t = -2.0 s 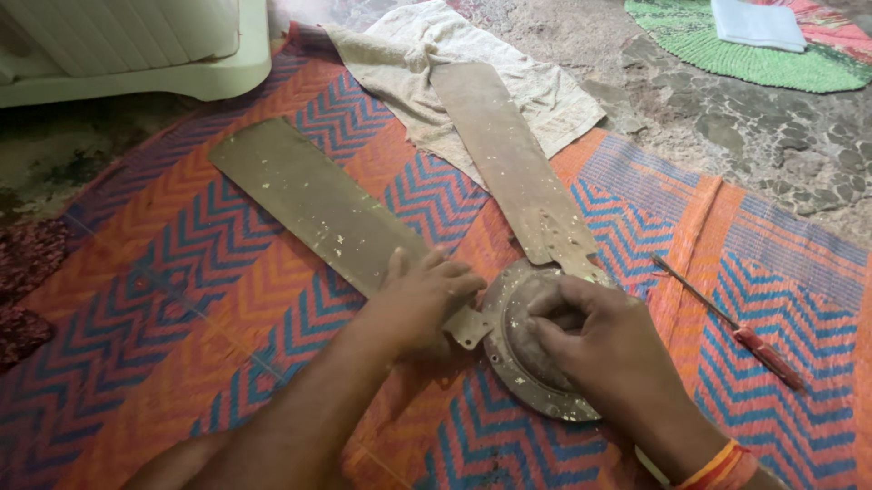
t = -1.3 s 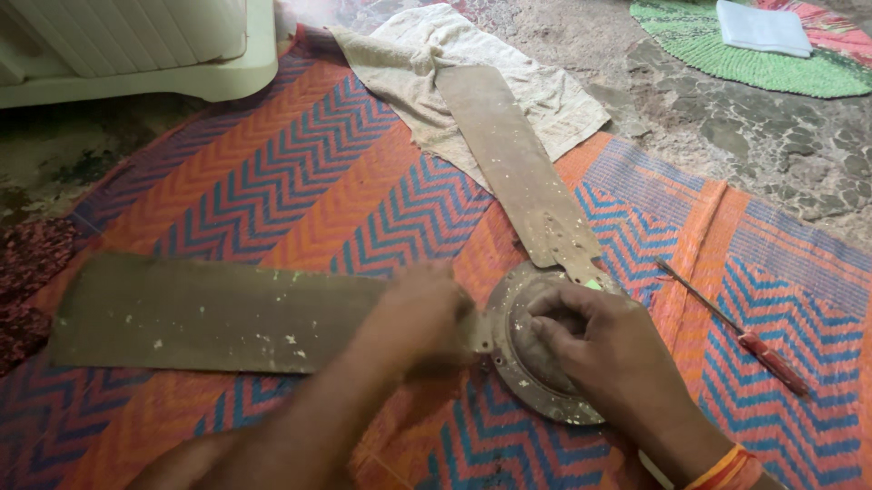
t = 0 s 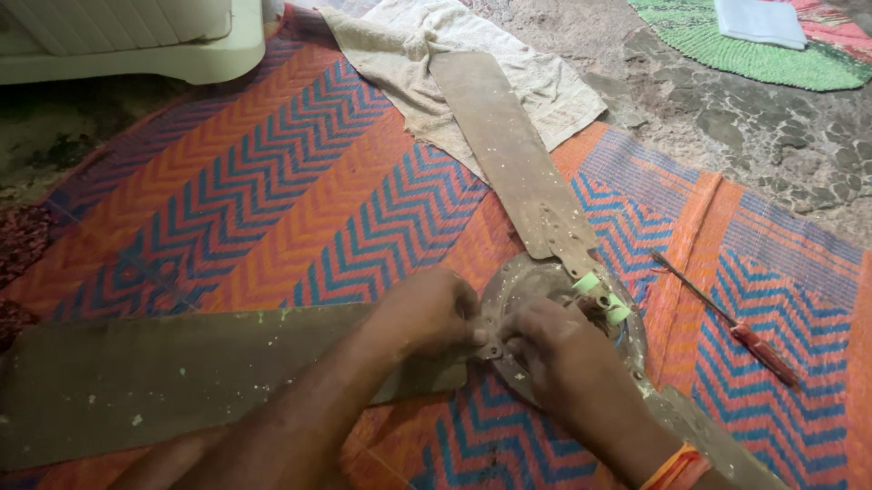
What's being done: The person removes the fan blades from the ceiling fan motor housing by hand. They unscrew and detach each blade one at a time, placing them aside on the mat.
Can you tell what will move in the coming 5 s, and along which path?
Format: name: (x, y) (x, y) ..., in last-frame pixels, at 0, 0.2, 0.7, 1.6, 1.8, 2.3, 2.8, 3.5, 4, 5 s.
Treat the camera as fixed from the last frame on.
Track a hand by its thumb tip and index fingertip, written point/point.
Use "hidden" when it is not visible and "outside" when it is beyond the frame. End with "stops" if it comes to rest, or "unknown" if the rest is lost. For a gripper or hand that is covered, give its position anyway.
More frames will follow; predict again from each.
dusty brown fan blade: (225, 372) (223, 372) (220, 374) (218, 388) (206, 364) (223, 327) (223, 385) (214, 387) (215, 388) (245, 377)
left hand: (480, 340)/(466, 324) (481, 344)/(463, 334) (482, 332)/(468, 331) (486, 326)/(469, 324) (465, 318)/(447, 318) (481, 313)/(464, 310) (487, 332)/(469, 333) (479, 332)/(475, 325) (487, 336)/(470, 335) (489, 335)/(479, 331)
right hand: (516, 343)/(507, 335) (512, 344)/(509, 334) (512, 343)/(511, 337) (517, 343)/(510, 329) (521, 344)/(513, 332) (519, 334)/(519, 322) (512, 346)/(512, 329) (495, 364)/(499, 353) (497, 367)/(496, 364) (494, 358)/(492, 349)

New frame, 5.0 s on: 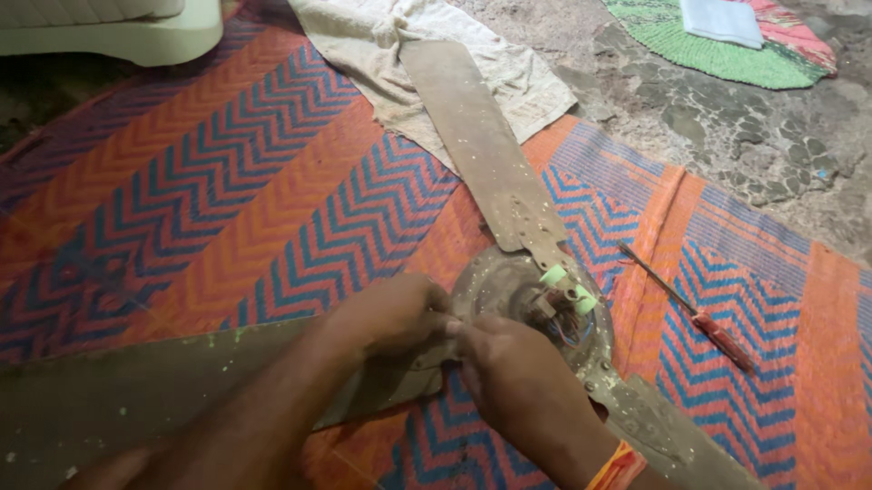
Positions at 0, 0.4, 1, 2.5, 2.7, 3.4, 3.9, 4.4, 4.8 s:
dusty brown fan blade: (198, 381) (208, 372) (225, 364) (207, 372) (202, 372) (198, 367) (195, 369) stops
right hand: (461, 353)/(459, 344) (465, 353)/(451, 331) (460, 348)/(461, 337) (470, 357)/(470, 346) (469, 360)/(474, 357) (472, 354)/(475, 355) (467, 352)/(476, 356) (465, 348)/(471, 351) (465, 361)/(475, 358)

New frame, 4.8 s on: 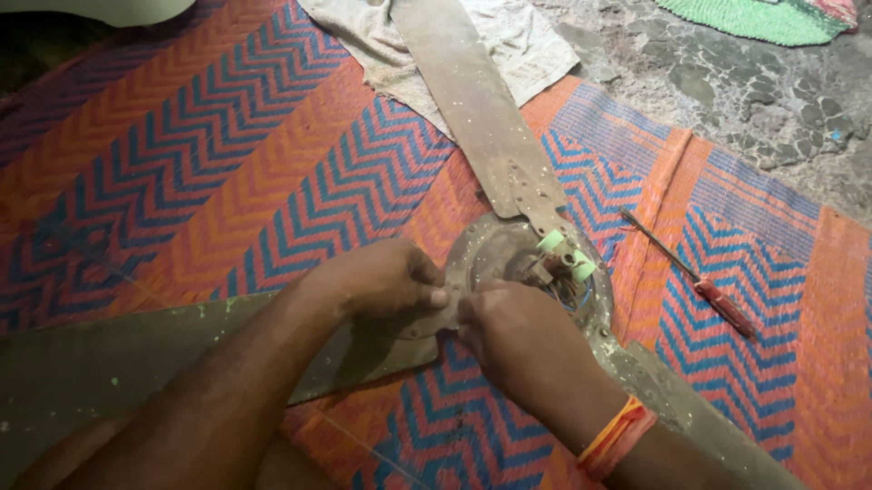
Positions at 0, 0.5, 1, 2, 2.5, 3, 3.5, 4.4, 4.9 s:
dusty brown fan blade: (177, 350) (169, 349) (153, 350) (155, 363) (154, 365) (154, 363) (156, 363) (161, 356) (162, 355)
left hand: (439, 300)/(437, 293) (444, 310)/(432, 303) (440, 281)/(427, 286) (439, 292)/(428, 290) (437, 301)/(433, 291) stops
right hand: (461, 335)/(471, 331) (462, 326)/(465, 320) (492, 276)/(491, 270) (475, 298)/(471, 288) (458, 315)/(467, 306) (474, 295)/(470, 286) (470, 313)/(461, 304) (455, 325)/(460, 319) (451, 320)/(460, 318)

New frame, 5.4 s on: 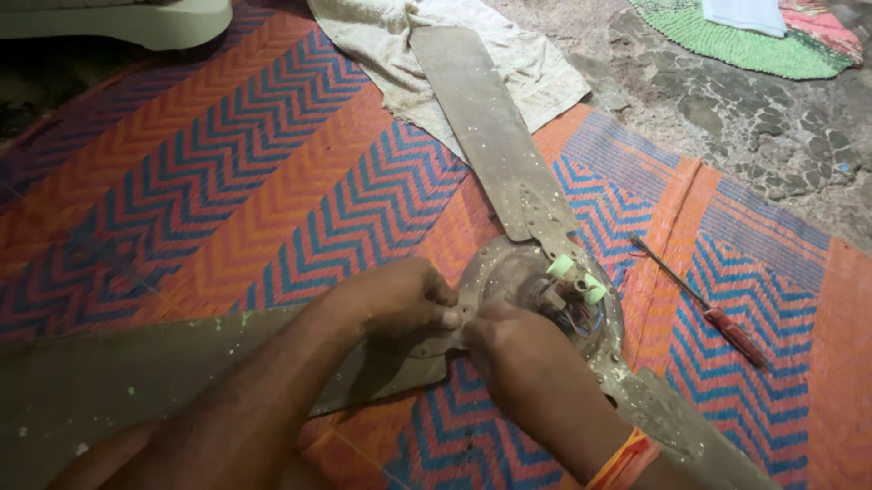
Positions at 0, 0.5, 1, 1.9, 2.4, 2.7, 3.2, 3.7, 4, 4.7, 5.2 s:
right hand: (472, 347)/(473, 347) (480, 354)/(463, 347) (470, 337)/(476, 338) (469, 343)/(471, 341) (471, 347)/(484, 347) (470, 346)/(486, 345) (474, 345)/(478, 343) (458, 349)/(488, 335) (466, 339)/(493, 339) (474, 347)/(480, 324) (473, 343)/(487, 333)

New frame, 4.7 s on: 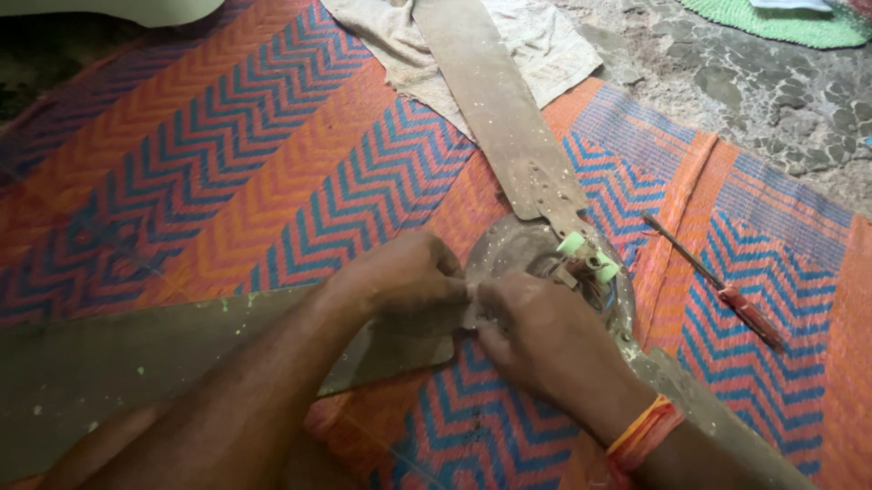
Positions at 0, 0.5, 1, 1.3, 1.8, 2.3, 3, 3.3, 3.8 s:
right hand: (480, 323)/(485, 301) (478, 320)/(493, 310) (472, 317)/(488, 303) (476, 318)/(499, 316) (478, 319)/(490, 300) (476, 317)/(497, 314) (484, 323)/(493, 313) (482, 321)/(491, 302) (480, 320)/(499, 317)

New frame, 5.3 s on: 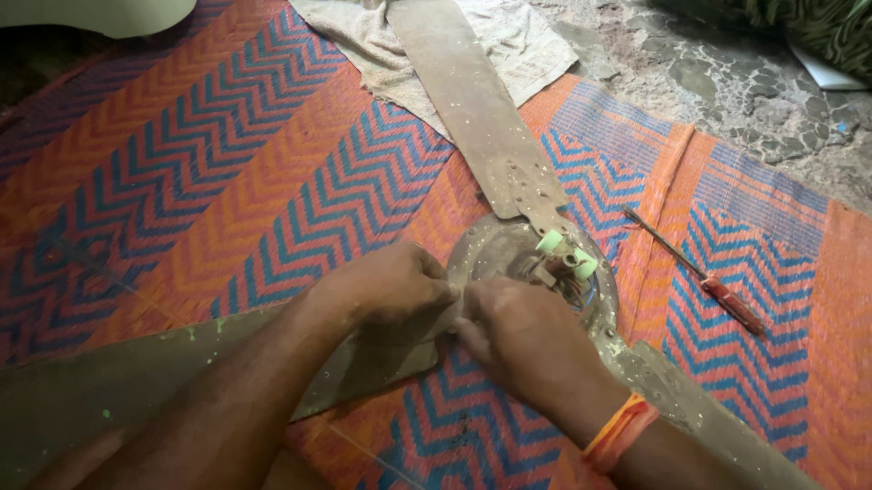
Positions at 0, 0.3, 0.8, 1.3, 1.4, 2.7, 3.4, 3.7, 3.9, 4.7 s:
dusty brown fan blade: (174, 367) (174, 369) (174, 366) (174, 368) (172, 370) (176, 374) (188, 376) (190, 378) (196, 381) (241, 373)
left hand: (449, 291)/(440, 300) (449, 292)/(441, 302) (442, 292)/(438, 299) (449, 293)/(435, 299) (441, 271)/(420, 281) (429, 244)/(428, 241) (463, 280)/(455, 268) (472, 269)/(460, 261) (463, 275)/(463, 276) (462, 289)/(460, 293)
right hand: (460, 327)/(479, 317) (464, 327)/(481, 321) (465, 328)/(473, 316) (462, 327)/(475, 313) (463, 328)/(472, 308) (467, 329)/(471, 308) (464, 328)/(473, 312) (468, 328)/(465, 301) (472, 344)/(460, 309) (472, 364)/(464, 345)

